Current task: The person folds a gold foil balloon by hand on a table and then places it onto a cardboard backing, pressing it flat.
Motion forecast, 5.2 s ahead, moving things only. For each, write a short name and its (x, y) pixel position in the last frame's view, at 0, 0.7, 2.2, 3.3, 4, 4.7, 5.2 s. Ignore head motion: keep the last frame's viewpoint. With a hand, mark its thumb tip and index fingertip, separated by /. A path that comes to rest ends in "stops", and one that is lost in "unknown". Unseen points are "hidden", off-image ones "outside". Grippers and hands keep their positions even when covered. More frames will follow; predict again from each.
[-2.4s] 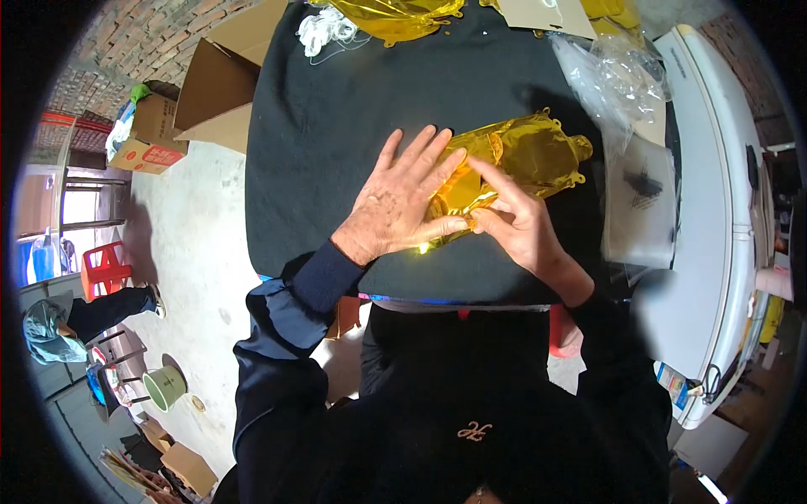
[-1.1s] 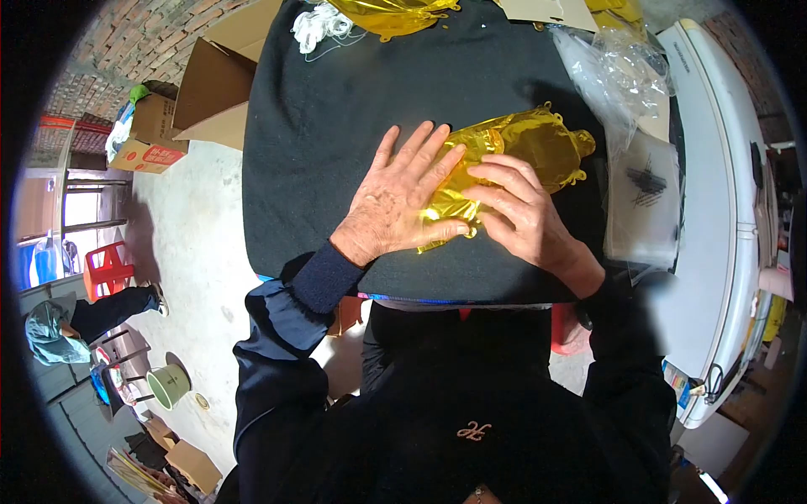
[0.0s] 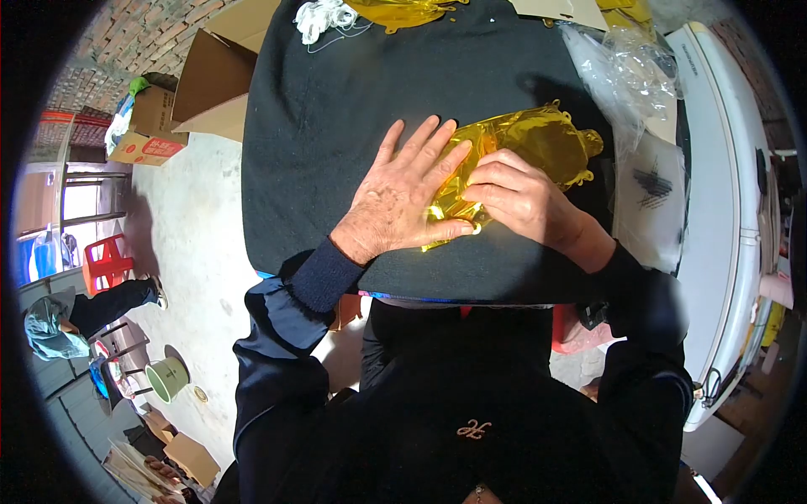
right hand: (486, 205)/(471, 194) (475, 229)/(470, 208) (481, 228)/(472, 205) (480, 224)/(473, 210) (516, 180)/(520, 152) (461, 211)/(476, 138) (459, 211)/(470, 139)

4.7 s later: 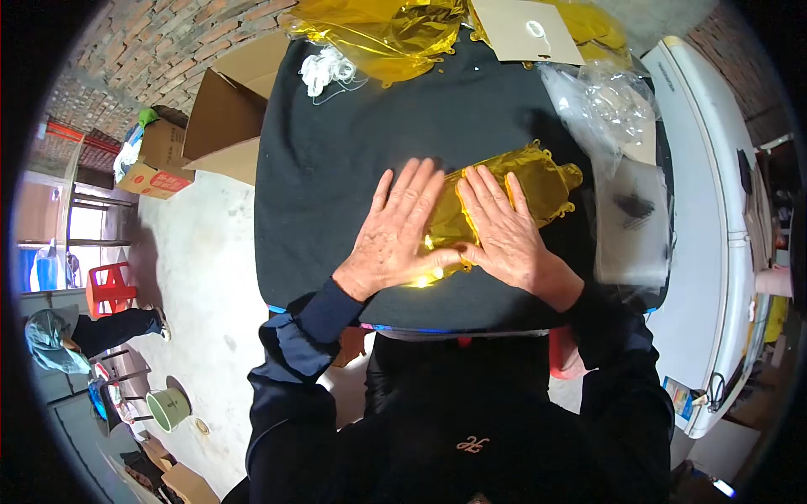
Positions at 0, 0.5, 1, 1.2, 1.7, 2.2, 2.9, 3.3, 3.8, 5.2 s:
gold foil balloon: (482, 205) (474, 208) (474, 207) (474, 206) (475, 205) (476, 205) (476, 204) (478, 207) (481, 205) (473, 263)
left hand: (461, 254)/(441, 173) (427, 198)/(414, 188) (436, 191)/(422, 184) (435, 191)/(421, 184) (432, 183)/(416, 179) (422, 183)/(404, 185) (411, 193)/(402, 181) (473, 243)/(446, 188) (468, 241)/(447, 188) (469, 267)/(479, 223)
right hand: (453, 249)/(464, 182) (452, 249)/(459, 183) (451, 251)/(457, 183) (452, 251)/(458, 182) (452, 255)/(456, 186) (451, 255)/(457, 185) (449, 255)/(458, 187) (454, 248)/(458, 187) (443, 228)/(437, 177) (512, 270)/(498, 283)

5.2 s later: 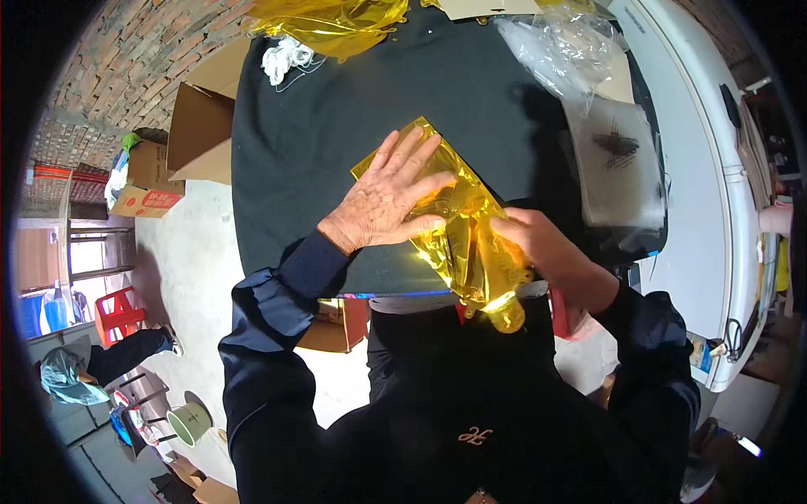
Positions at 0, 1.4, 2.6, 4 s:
gold foil balloon: (448, 217) (420, 187) (414, 179) (410, 185)
left hand: (444, 221)/(450, 176) (441, 229)/(454, 159) (405, 224)/(405, 187) (431, 236)/(400, 220)
right hand: (488, 217)/(477, 235) (459, 190)/(467, 188) (448, 164)/(467, 166) (448, 164)/(468, 165)

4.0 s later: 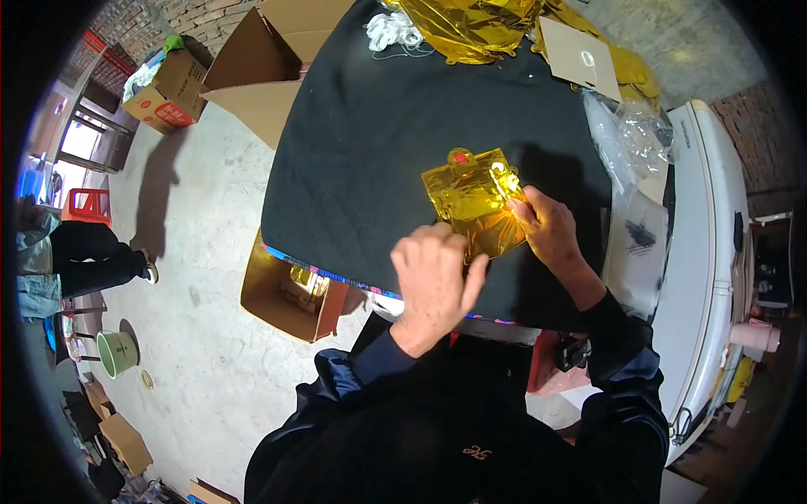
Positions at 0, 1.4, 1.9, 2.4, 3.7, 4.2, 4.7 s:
left hand: (483, 260)/(467, 235) (515, 272)/(492, 204) unknown
right hand: (511, 200)/(526, 208) (532, 214)/(536, 214) (526, 211)/(535, 215) (523, 214)/(529, 214) unknown

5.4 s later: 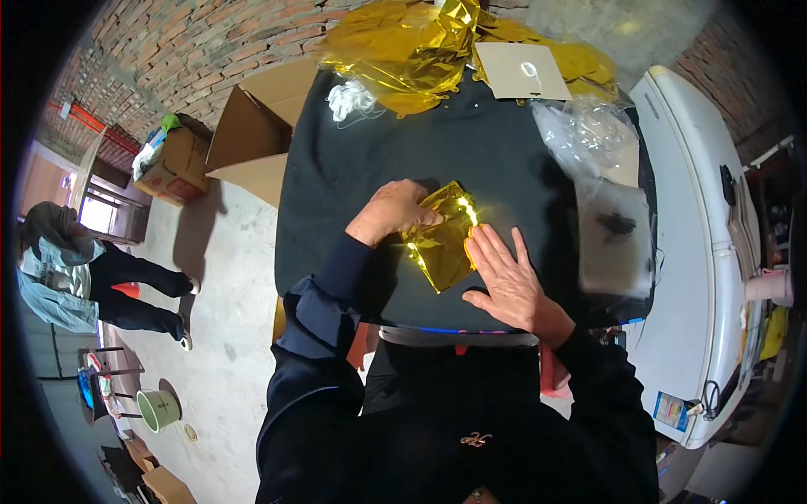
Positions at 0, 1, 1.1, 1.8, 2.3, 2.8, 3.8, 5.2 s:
gold foil balloon: (444, 236) (410, 240) (410, 238) (361, 221) (368, 207) (423, 175) (358, 201) (401, 215)
cardboard backing card: (522, 71) (523, 70) (523, 70) (479, 153) (458, 223) (459, 225) (459, 236) (503, 262)
left hand: (439, 222)/(422, 207) (384, 235)/(386, 229) (382, 232)/(384, 225) (327, 219)/(332, 209) (336, 207)/(339, 198) (401, 204)/(397, 201) (321, 221)/(319, 219) (367, 226)/(366, 220)
right hand: (467, 297)/(471, 240) (524, 101)/(517, 76) (519, 93)/(516, 80) (478, 185)/(487, 168) (466, 275)/(457, 244) (512, 226)/(513, 207) (434, 275)/(429, 230) (535, 228)/(538, 222)

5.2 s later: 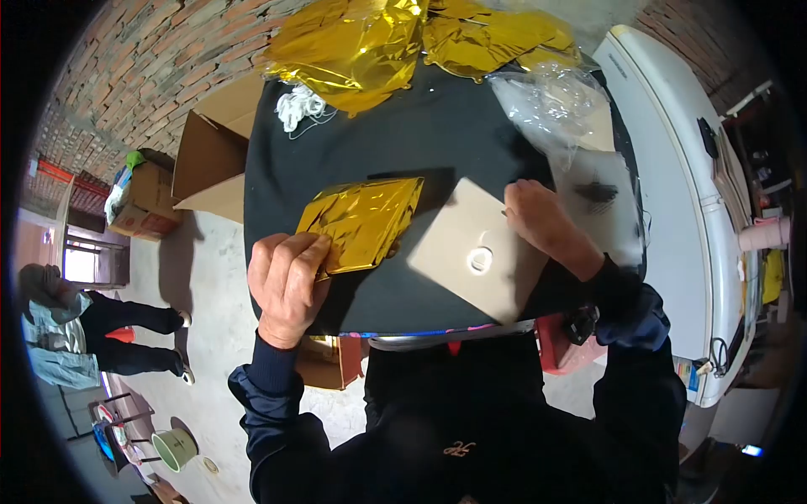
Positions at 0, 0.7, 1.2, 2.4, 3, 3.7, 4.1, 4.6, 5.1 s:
gold foil balloon: (359, 224) (415, 232) (437, 234) (436, 231) (435, 233) (433, 236) (433, 238) (436, 237) (440, 238)
cardboard backing card: (483, 249) (442, 236) stops
left hand: (326, 242)/(321, 238) (394, 262)/(407, 244) (435, 273)/(433, 272) (444, 272)/(442, 266) (445, 272)/(447, 261) (436, 274)/(429, 225) (459, 238)/(449, 182) (467, 249)/(458, 192) (466, 248)/(458, 197)
right hand: (511, 209)/(513, 203) (457, 185)/(457, 182) (449, 185)/(449, 187) (444, 242)/(422, 205) (449, 241)/(423, 211) (443, 250)/(417, 215) (442, 247)/(420, 208) (468, 253)/(453, 211) (482, 293)/(470, 258)

